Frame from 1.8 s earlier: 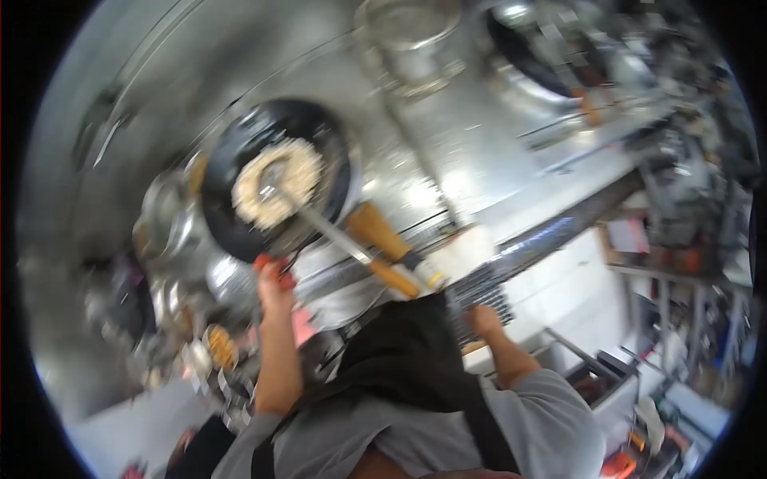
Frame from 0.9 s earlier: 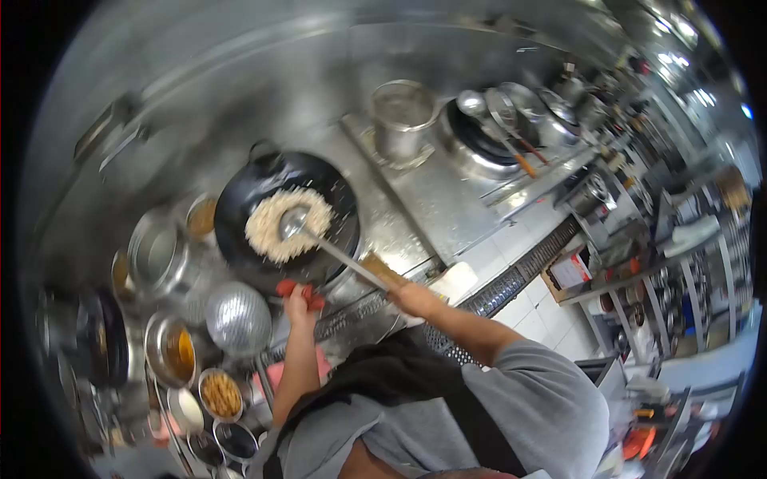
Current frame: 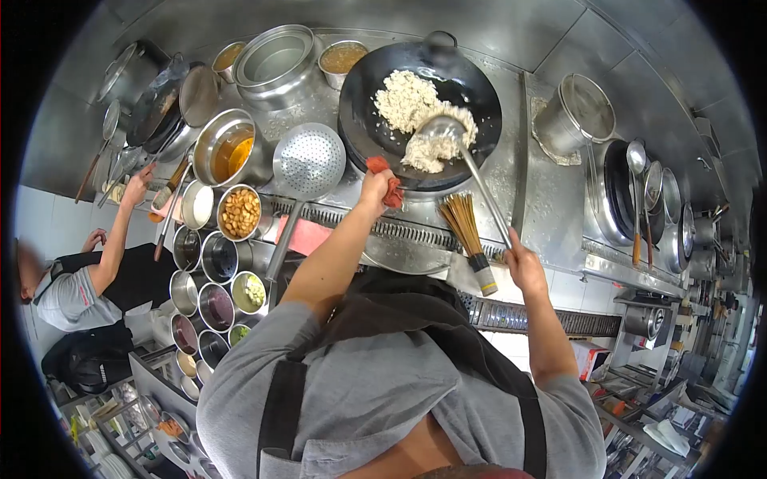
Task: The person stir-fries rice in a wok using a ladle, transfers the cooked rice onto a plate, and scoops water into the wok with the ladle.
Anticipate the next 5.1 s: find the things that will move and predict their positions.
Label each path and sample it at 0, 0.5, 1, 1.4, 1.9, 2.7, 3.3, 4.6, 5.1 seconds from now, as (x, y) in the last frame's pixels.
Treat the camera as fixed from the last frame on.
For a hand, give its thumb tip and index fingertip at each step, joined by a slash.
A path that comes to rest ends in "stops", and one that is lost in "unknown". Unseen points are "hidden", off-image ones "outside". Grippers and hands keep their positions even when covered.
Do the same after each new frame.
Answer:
black wok: (419, 115) (424, 130) (420, 133) (413, 148) (413, 120) (409, 107) stops
steel ladle with wooden handle: (475, 175) (468, 192) (479, 202) (478, 203) (481, 191) (458, 71) (415, 90) (470, 140) (451, 146)
red cloth: (386, 181) (395, 197) (395, 201) (384, 228) (375, 185) (386, 180) stops
rice: (423, 117) (404, 140) (406, 143) (413, 132) (415, 116) (402, 102) (394, 96) (414, 107) (416, 107)
left hand: (392, 171)/(392, 167) (401, 190)/(399, 188) (401, 190)/(399, 192) (388, 222)/(388, 219) (384, 179)/(384, 175) (390, 174)/(386, 171) (386, 174)/(381, 166) (382, 171)/(381, 167) (384, 168)/(383, 164)
right hand: (505, 250)/(509, 227) (531, 266)/(528, 242) (540, 281)/(540, 259) (539, 295)/(543, 267) (497, 269)/(500, 247) (539, 4)/(545, 28) (433, 79)/(441, 87) (480, 196)/(481, 194) (469, 196)/(474, 186)

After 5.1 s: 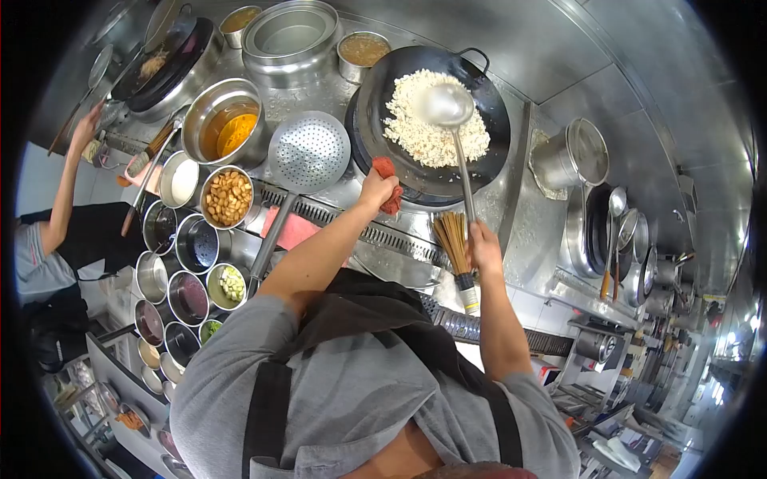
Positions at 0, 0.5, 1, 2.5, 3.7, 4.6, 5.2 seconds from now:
black wok: (433, 122) (432, 123) (435, 126) (452, 162) (443, 139) (444, 138) (442, 153)
steel ladle with wooden handle: (463, 168) (474, 156) (455, 200) (528, 210) (493, 213) (524, 210) (523, 235)
red cloth: (388, 184) (388, 185) (387, 184) (412, 223) (405, 203) (403, 202) (412, 215)
rice: (436, 121) (437, 123) (445, 129) (417, 140) (440, 146) (452, 156) (441, 161)
left hand: (393, 176)/(392, 172) (392, 176)/(391, 171) (395, 177)/(396, 174) (419, 211)/(417, 213) (412, 190)/(412, 185) (409, 189)/(408, 186) (417, 204)/(417, 198)
right hand: (476, 221)/(479, 211) (486, 226)/(494, 212) (490, 278)/(494, 256) (536, 291)/(545, 268) (513, 260)/(504, 239) (533, 286)/(535, 252) (557, 313)/(562, 292)

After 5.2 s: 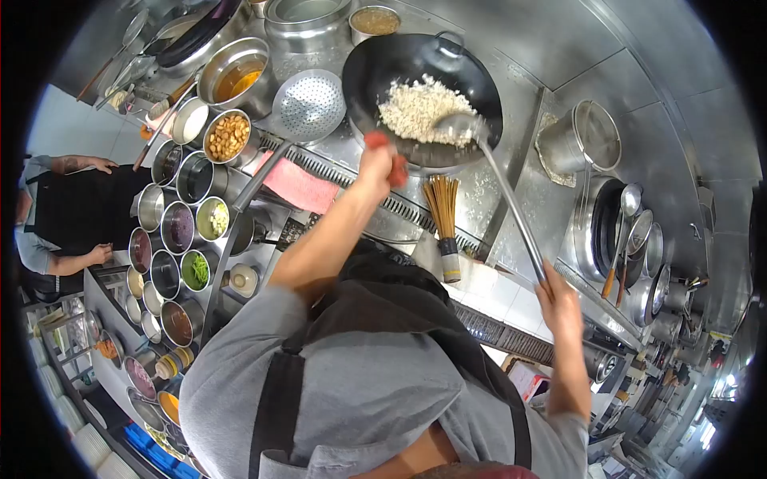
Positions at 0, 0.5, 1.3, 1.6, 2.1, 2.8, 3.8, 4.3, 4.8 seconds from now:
black wok: (422, 99) (407, 131) (428, 95) (417, 104) (433, 102) (425, 92) (427, 88) (427, 91) (424, 98)
steel ladle with wooden handle: (505, 189) (468, 167) (467, 162) (488, 169) (459, 183) (470, 157) (514, 136) (485, 153) (462, 171)
red cloth: (388, 158) (365, 230) (382, 155) (367, 161) (365, 171) (380, 149) (380, 145) (379, 143) (379, 158)
rice: (425, 111) (425, 78) (424, 95) (412, 92) (436, 96) (426, 99) (425, 100) (426, 103) (408, 112)
left hand: (394, 147)/(394, 142) (375, 224)/(373, 214) (392, 147)/(394, 150) (373, 158)/(372, 154) (376, 172)/(368, 156) (388, 137)/(387, 134) (388, 133)/(388, 132) (388, 131)/(388, 132) (388, 149)/(385, 152)
right hand: (540, 286)/(548, 260) (509, 257)/(512, 230) (501, 251)/(503, 225) (497, 273)/(508, 248) (470, 253)/(462, 235) (479, 213)/(475, 199) (521, 248)/(521, 207) (499, 252)/(507, 221) (504, 251)/(505, 222)

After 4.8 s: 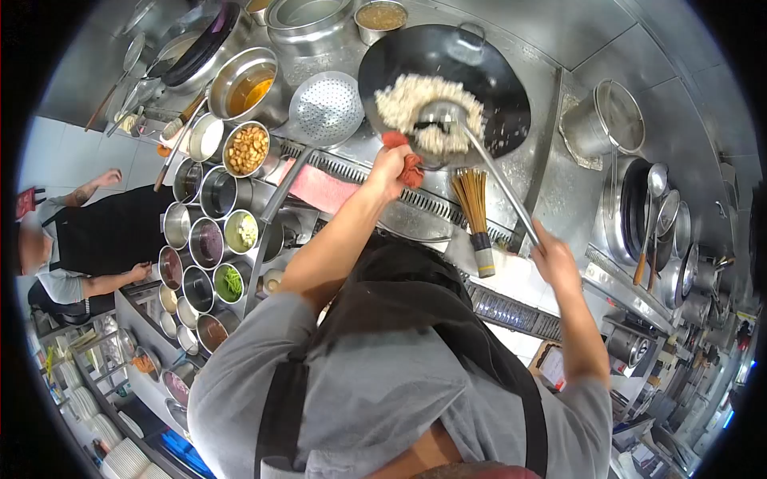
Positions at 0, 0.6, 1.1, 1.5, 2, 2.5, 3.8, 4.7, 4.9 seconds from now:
black wok: (445, 95) (443, 95) (446, 98) (443, 98) (454, 103) (447, 88) (425, 119) (420, 127) (441, 92)
steel ladle with wooden handle: (490, 166) (490, 153) (496, 154) (552, 160) (479, 165) (499, 154) (515, 198) (490, 168) (483, 174)
red cloth: (405, 159) (401, 172) (399, 175) (396, 162) (400, 174) (403, 150) (394, 199) (370, 220) (396, 146)
rice: (429, 108) (437, 83) (445, 81) (429, 87) (439, 107) (443, 93) (425, 112) (443, 75) (431, 96)
left hand: (413, 149)/(410, 153) (406, 165)/(409, 163) (406, 173)/(407, 171) (407, 155)/(404, 149) (407, 162)/(407, 160) (411, 138)/(411, 134) (408, 173)/(408, 161) (380, 211)/(379, 202) (406, 139)/(403, 139)
right hand: (537, 246)/(536, 216) (520, 234)/(523, 210) (528, 231)/(531, 207) (534, 251)/(552, 224) (492, 220)/(486, 199) (511, 212)/(502, 196) (571, 296)/(571, 257) (525, 264)/(533, 231) (525, 260)/(528, 228)

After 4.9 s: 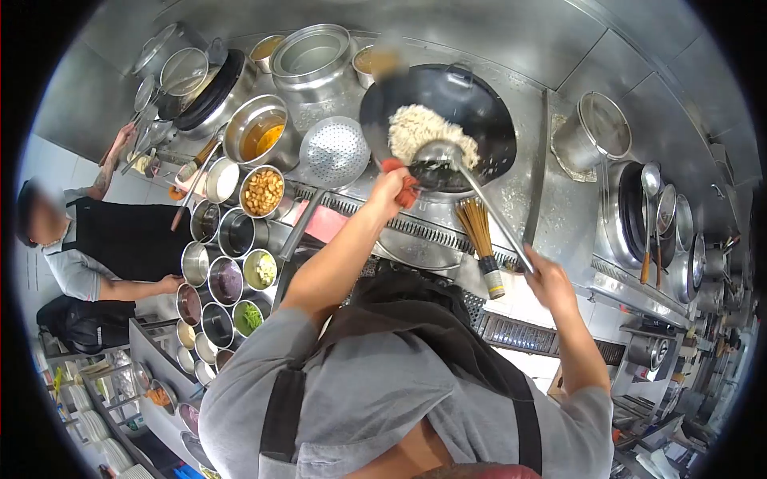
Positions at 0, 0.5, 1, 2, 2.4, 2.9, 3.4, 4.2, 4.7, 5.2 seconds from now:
black wok: (437, 128) (440, 130) (440, 131) (437, 117) (439, 117) (436, 118) (436, 117) (434, 152) (426, 144) (434, 127)
steel ladle with wooden handle: (482, 199) (537, 181) (470, 207) (518, 155) (533, 142) (514, 157) (499, 147) (517, 234) (492, 216) (515, 206)
red cloth: (401, 182) (406, 190) (401, 198) (406, 180) (406, 180) (407, 180) (405, 178) (404, 222) (393, 208) (400, 185)
rice: (429, 133) (440, 125) (436, 148) (444, 124) (441, 129) (441, 129) (440, 122) (438, 161) (421, 147) (432, 129)
left hand: (410, 175)/(408, 175) (415, 183)/(412, 178) (407, 187)/(406, 185) (411, 168)/(410, 165) (411, 168)/(410, 166) (411, 168)/(411, 166) (410, 167)/(411, 163) (412, 205)/(412, 201) (399, 196)/(396, 194) (404, 174)/(403, 167)
right hand: (530, 273)/(529, 243) (534, 258)/(551, 232) (495, 250)/(483, 236) (521, 225)/(531, 198) (543, 223)/(545, 195) (524, 255)/(535, 220) (497, 194)/(507, 171) (563, 321)/(565, 290) (541, 289)/(541, 256) (553, 280)/(557, 248)

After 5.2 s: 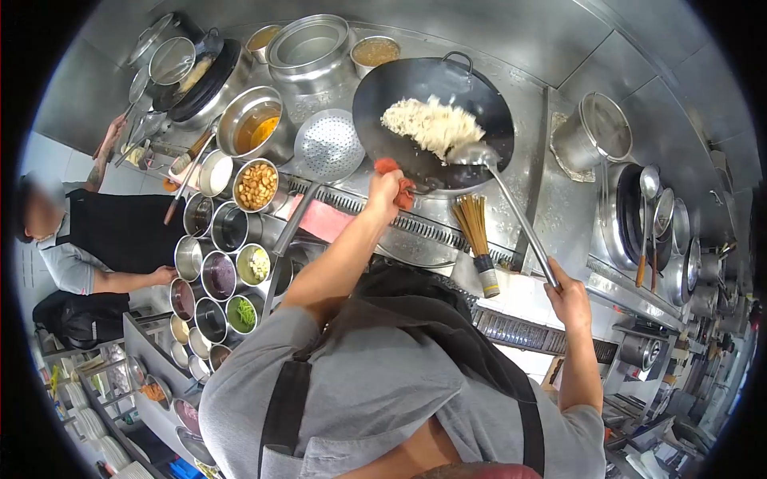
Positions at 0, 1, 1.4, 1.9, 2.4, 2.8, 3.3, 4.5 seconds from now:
steel ladle with wooden handle: (513, 206) (525, 195) (481, 162) (484, 168) (549, 167) (457, 209) (491, 155) (463, 156)
red cloth: (397, 182) (401, 185) (401, 201) (400, 199) (400, 196) (392, 206) (399, 172) (402, 172)
rice: (431, 126) (434, 125) (435, 102) (428, 118) (438, 107) (430, 147) (439, 115) (433, 115)
left hand: (401, 171)/(400, 163) (407, 176)/(404, 171) (408, 197)/(408, 193) (406, 199)/(406, 200) (409, 192)/(409, 184) (398, 196)/(396, 190) (407, 164)/(406, 162) (410, 164)/(410, 163)
right hand: (549, 283)/(554, 250) (552, 276)/(558, 246) (513, 236)/(515, 207) (520, 248)/(521, 221) (541, 247)/(558, 220) (481, 251)/(473, 244) (502, 201)/(504, 184) (489, 230)/(491, 200)

